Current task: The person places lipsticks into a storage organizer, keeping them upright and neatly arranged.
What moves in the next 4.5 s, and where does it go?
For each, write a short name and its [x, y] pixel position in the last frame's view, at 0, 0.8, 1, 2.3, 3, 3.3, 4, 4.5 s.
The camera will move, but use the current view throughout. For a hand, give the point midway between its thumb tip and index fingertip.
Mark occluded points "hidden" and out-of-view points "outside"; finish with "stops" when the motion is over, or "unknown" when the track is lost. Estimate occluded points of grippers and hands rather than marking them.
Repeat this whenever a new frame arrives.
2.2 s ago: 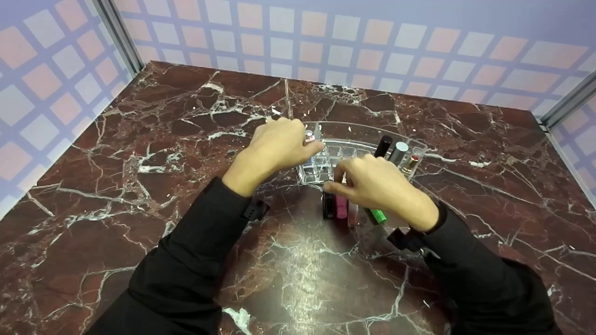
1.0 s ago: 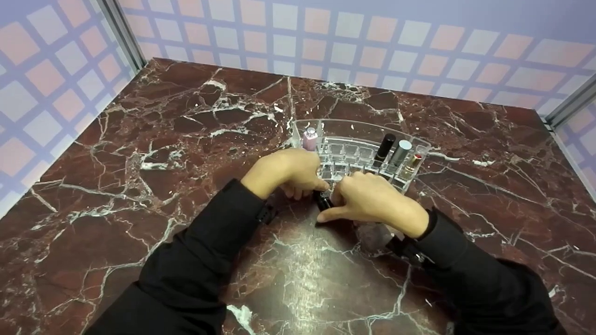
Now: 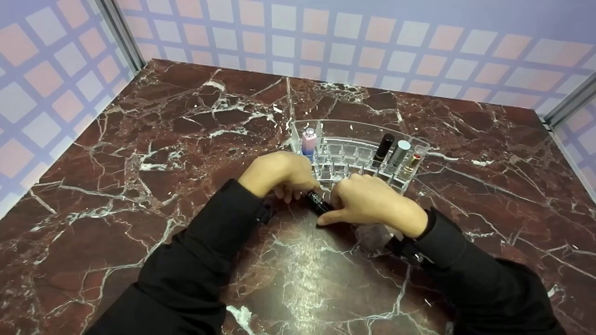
black lipstick with white lettering: [318, 203] [321, 176] [324, 165] [326, 137] [325, 140] stops
left hand: [302, 188] [310, 156] [309, 143] [322, 117] [327, 119] [328, 122] stops
right hand: [329, 215] [323, 193] [324, 180] [317, 143] [317, 140] [317, 142] [323, 139] [323, 140]

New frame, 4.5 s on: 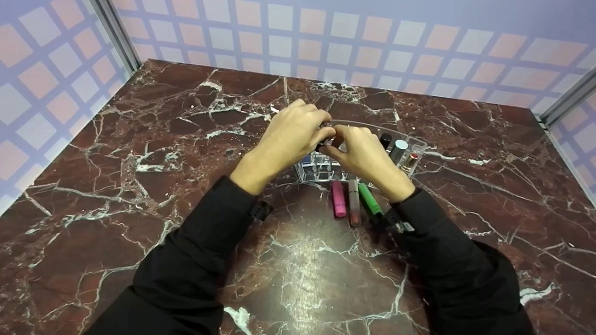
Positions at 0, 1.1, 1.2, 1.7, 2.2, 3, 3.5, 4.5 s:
hot pink lipstick: [339, 200] [339, 200] [339, 200] [339, 200] [339, 200] [339, 200] [336, 197] [328, 204]
left hand: [328, 124] [325, 130] [325, 131] [324, 130] [325, 126] [324, 159] [324, 183] [317, 195]
right hand: [321, 140] [320, 146] [320, 147] [321, 146] [324, 153] [340, 197] [334, 209] [341, 213]

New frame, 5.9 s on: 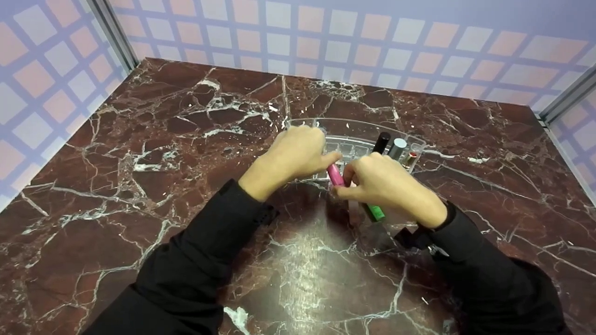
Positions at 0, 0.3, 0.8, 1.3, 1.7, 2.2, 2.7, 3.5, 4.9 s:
hot pink lipstick: [335, 176] [334, 164] [341, 139] [342, 125] [341, 126] [344, 127] [343, 130] [341, 137] [339, 138]
left hand: [324, 155] [324, 144] [335, 125] [337, 121] [338, 122] [337, 124] [334, 131] [336, 128] [336, 135]
right hand: [338, 188] [335, 177] [332, 155] [333, 143] [331, 144] [337, 141] [334, 141] stops

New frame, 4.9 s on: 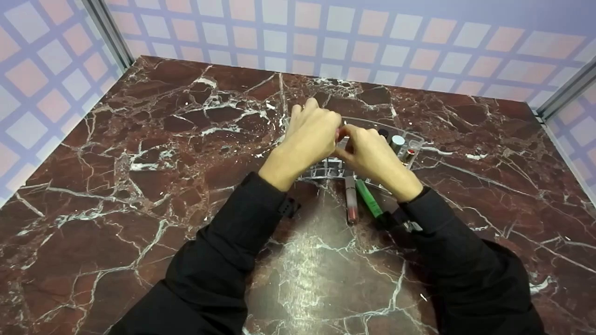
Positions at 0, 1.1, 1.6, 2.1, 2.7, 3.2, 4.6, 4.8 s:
brown lip gloss with pale cap: [351, 200] [351, 200] [351, 200] [351, 200] [351, 202] [348, 202] [344, 196] [345, 189]
left hand: [334, 133] [332, 127] [345, 120] [348, 156] [334, 182] [337, 184] [326, 173] [331, 163]
right hand: [329, 140] [340, 151] [351, 183] [355, 207] [351, 216] [350, 213] [352, 204] [351, 202]

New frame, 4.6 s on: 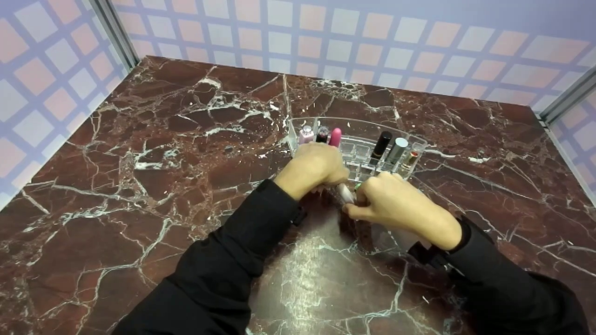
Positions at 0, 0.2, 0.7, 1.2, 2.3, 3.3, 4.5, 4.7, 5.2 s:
brown lip gloss with pale cap: [346, 197] [348, 191] [352, 175] [354, 159] [362, 132] [359, 134] [358, 134] stops
left hand: [329, 174] [334, 164] [339, 141] [343, 130] [356, 114] [353, 125] [351, 124] [350, 124] [346, 122]
right hand: [355, 206] [354, 204] [354, 187] [344, 168] [350, 138] [349, 143] [352, 140] [354, 139] [348, 138]

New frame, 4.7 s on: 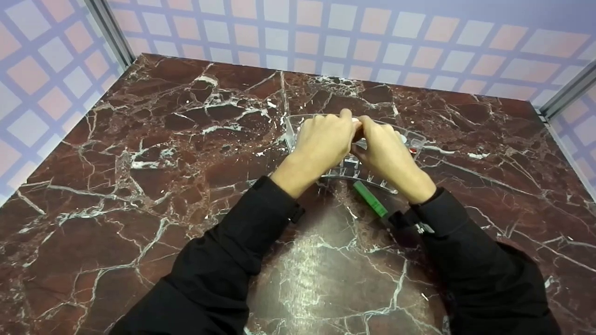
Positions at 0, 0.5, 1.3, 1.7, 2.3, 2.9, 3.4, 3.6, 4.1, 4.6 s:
green lipstick tube: [371, 199] [371, 199] [371, 199] [371, 199] [371, 199] [371, 199] [370, 203] [369, 205] [364, 201] [365, 165]
left hand: [348, 121] [344, 119] [347, 120] [347, 119] [347, 129] [330, 161] [341, 208] [343, 209] [345, 206] [355, 179]
right hand: [352, 136] [346, 135] [351, 128] [354, 131] [358, 172] [357, 187] [360, 184] [361, 186] [359, 180] [359, 148]

